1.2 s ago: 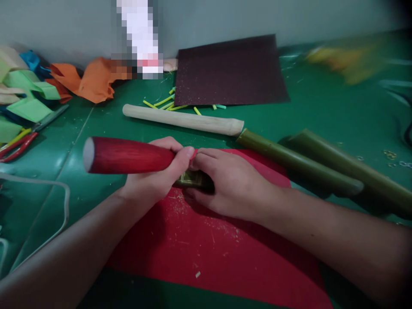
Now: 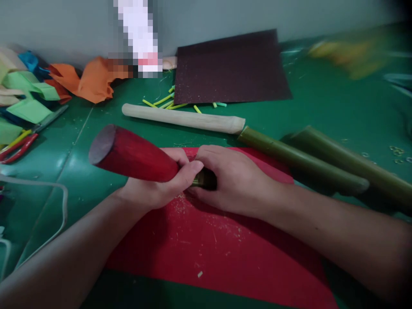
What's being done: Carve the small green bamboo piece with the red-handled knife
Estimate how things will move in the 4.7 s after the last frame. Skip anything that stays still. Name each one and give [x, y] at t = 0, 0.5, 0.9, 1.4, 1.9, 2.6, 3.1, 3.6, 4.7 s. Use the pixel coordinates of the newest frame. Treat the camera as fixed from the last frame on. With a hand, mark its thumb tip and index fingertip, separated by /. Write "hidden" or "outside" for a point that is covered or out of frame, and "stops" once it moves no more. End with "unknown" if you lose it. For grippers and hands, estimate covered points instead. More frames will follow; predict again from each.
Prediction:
red-handled knife: [137, 157] [134, 150] [133, 153] [134, 156] [135, 156] [133, 146] [138, 148] [133, 163] [133, 161]
left hand: [197, 163]/[184, 181] [193, 157]/[183, 176] [192, 154]/[185, 172] [194, 159]/[185, 176] [197, 160]/[185, 177] [190, 151]/[182, 170] [193, 155]/[182, 172] [192, 154]/[184, 172] [192, 162]/[180, 181]

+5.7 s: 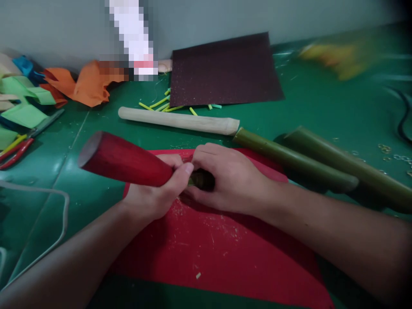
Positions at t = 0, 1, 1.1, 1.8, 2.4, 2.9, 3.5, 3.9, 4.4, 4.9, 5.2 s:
red-handled knife: [130, 161] [127, 163] [132, 168] [133, 175] [128, 168] [125, 181] [127, 176] [129, 177] [125, 166] [119, 152] [132, 173]
left hand: [186, 163]/[175, 184] [183, 157]/[178, 178] [184, 156]/[180, 176] [186, 155]/[182, 175] [188, 163]/[180, 185] [186, 160]/[179, 182] [184, 154]/[179, 174] [187, 160]/[180, 180] [182, 154]/[177, 174] [178, 154]/[171, 178] [185, 156]/[181, 174]

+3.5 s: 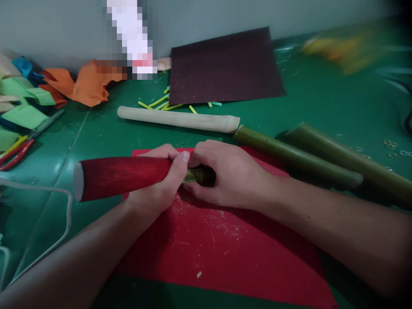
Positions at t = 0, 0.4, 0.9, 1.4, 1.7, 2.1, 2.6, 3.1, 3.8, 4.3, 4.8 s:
red-handled knife: [126, 175] [127, 177] [124, 165] [118, 152] [131, 172] [129, 161] [128, 169] [122, 162] [124, 157] [130, 170] [129, 152]
left hand: [184, 153]/[178, 173] [186, 159]/[179, 179] [181, 153]/[177, 173] [177, 153]/[170, 177] [185, 155]/[180, 173] [187, 163]/[174, 184] [184, 156]/[179, 175] [181, 158]/[176, 178] [182, 160]/[173, 181] [183, 155]/[178, 174] [182, 160]/[172, 181]

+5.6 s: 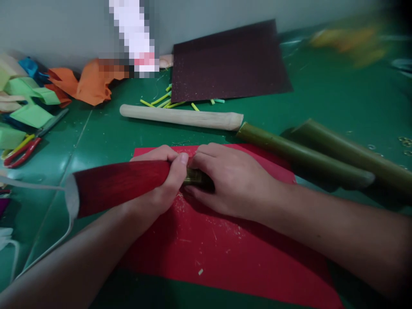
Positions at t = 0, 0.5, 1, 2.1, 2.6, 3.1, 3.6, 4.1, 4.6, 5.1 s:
red-handled knife: [122, 184] [127, 182] [124, 168] [128, 161] [125, 158] [123, 165] [122, 160] [125, 158] [129, 168] [123, 159]
left hand: [183, 154]/[180, 174] [186, 157]/[180, 177] [182, 151]/[177, 173] [186, 152]/[179, 174] [183, 155]/[176, 176] [184, 158]/[175, 179] [181, 152]/[175, 175] [185, 160]/[171, 184] [186, 155]/[178, 176] [182, 151]/[176, 175]
right hand: [187, 185]/[190, 172] [187, 187]/[190, 177] [190, 182]/[191, 173] [191, 184]/[192, 175] [191, 183]/[192, 175] [192, 183]/[198, 177] [192, 183]/[193, 175] [193, 183]/[198, 177] [193, 184]/[196, 176] [195, 183]/[194, 175]

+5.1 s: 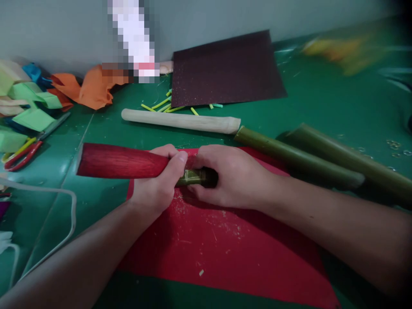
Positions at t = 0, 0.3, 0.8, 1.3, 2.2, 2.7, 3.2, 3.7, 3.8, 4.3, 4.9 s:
red-handled knife: [127, 162] [132, 172] [131, 164] [133, 163] [120, 151] [135, 171] [133, 163] [127, 166] [127, 166] [130, 166] [128, 170]
left hand: [182, 154]/[177, 177] [187, 156]/[181, 177] [185, 160]/[172, 182] [185, 154]/[179, 176] [180, 157]/[169, 181] [188, 159]/[181, 180] [189, 160]/[181, 182] [183, 153]/[177, 178] [184, 155]/[177, 181] [187, 158]/[178, 183] [188, 156]/[178, 182]

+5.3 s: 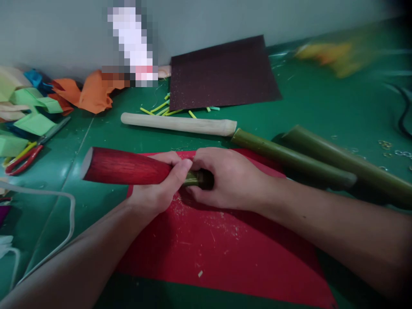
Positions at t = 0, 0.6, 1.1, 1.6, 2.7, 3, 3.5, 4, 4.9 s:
left hand: [187, 158]/[180, 178] [184, 160]/[175, 186] [185, 156]/[176, 180] [188, 162]/[176, 186] [186, 159]/[179, 179] [187, 159]/[179, 183] [188, 162]/[177, 187] [186, 154]/[179, 174] [182, 156]/[175, 180]

